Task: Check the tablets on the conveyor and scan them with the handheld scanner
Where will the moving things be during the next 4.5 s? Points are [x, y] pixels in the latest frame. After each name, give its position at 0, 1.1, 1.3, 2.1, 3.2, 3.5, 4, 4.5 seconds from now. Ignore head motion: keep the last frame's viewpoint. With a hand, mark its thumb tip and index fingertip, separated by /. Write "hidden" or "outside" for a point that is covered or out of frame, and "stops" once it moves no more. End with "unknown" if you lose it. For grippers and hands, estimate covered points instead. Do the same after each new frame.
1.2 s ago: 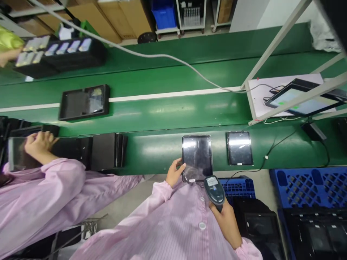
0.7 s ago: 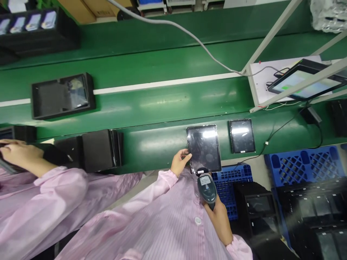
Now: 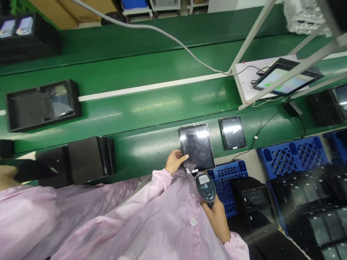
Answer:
handheld barcode scanner: [205, 187] [284, 175] [272, 172] [203, 184] [246, 152] [279, 158] [252, 158] [220, 170]
black tablet: [196, 148] [228, 135] [233, 133] [235, 131] [235, 131] hidden hidden hidden
black tablet: hidden [202, 139] [202, 139] [196, 148] [220, 143] [240, 134] [237, 133] [237, 133]
black tablet: hidden hidden hidden hidden [192, 141] [192, 141] [195, 148] [205, 141]
right hand: [204, 199]/[203, 189] [277, 180]/[273, 188] [266, 179]/[264, 184] [202, 196]/[202, 184] [240, 158]/[236, 153] [271, 161]/[265, 158] [247, 163]/[242, 161] [220, 178]/[219, 172]

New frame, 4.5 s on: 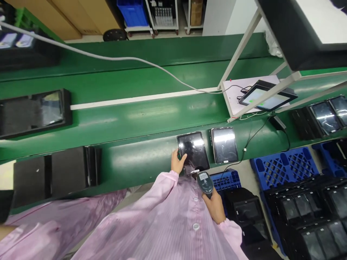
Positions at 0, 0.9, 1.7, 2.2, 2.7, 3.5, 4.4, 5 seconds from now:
handheld barcode scanner: [205, 183] [210, 186] [237, 181] [200, 180] [199, 182] [240, 188] [205, 179] [199, 181]
black tablet: [193, 152] [193, 153] [225, 146] [226, 144] [226, 144] [226, 144] hidden hidden
black tablet: hidden hidden [191, 147] [192, 152] [193, 152] [206, 151] [227, 145] [227, 145]
black tablet: hidden hidden hidden hidden hidden [185, 145] [192, 151] [192, 151]
left hand: [186, 155]/[180, 149] [188, 155]/[184, 153] [217, 146]/[212, 143] [186, 157]/[181, 156] [187, 156]/[181, 156] [199, 154]/[195, 152] [182, 155]/[180, 155] [187, 159]/[182, 159]
right hand: [204, 192]/[204, 185] [207, 194]/[207, 189] [233, 187]/[231, 187] [200, 190]/[201, 182] [198, 192]/[200, 186] [232, 193]/[232, 201] [205, 188]/[205, 183] [199, 190]/[199, 185]

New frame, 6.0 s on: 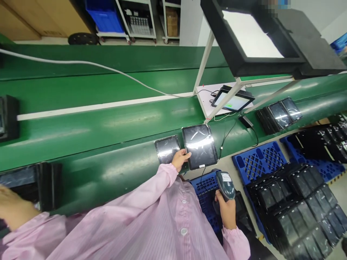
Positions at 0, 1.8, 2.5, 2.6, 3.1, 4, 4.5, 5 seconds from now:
handheld barcode scanner: [226, 186] [181, 182] [226, 185] [227, 185] [185, 179] [176, 180] [260, 180] [236, 142]
black tablet: [168, 150] [170, 154] [201, 148] stops
left hand: [191, 152]/[190, 153] [167, 162]/[162, 164] [195, 156]/[193, 153] [200, 155]/[197, 153] [159, 159]/[162, 155] [156, 178]/[159, 172] [168, 161]/[165, 163] [165, 158]/[159, 160]
right hand: [216, 190]/[217, 199] [178, 191]/[179, 186] [218, 189]/[218, 199] [219, 190]/[219, 200] [184, 187]/[184, 182] [174, 189]/[176, 184] [245, 182]/[245, 184] [235, 147]/[235, 147]

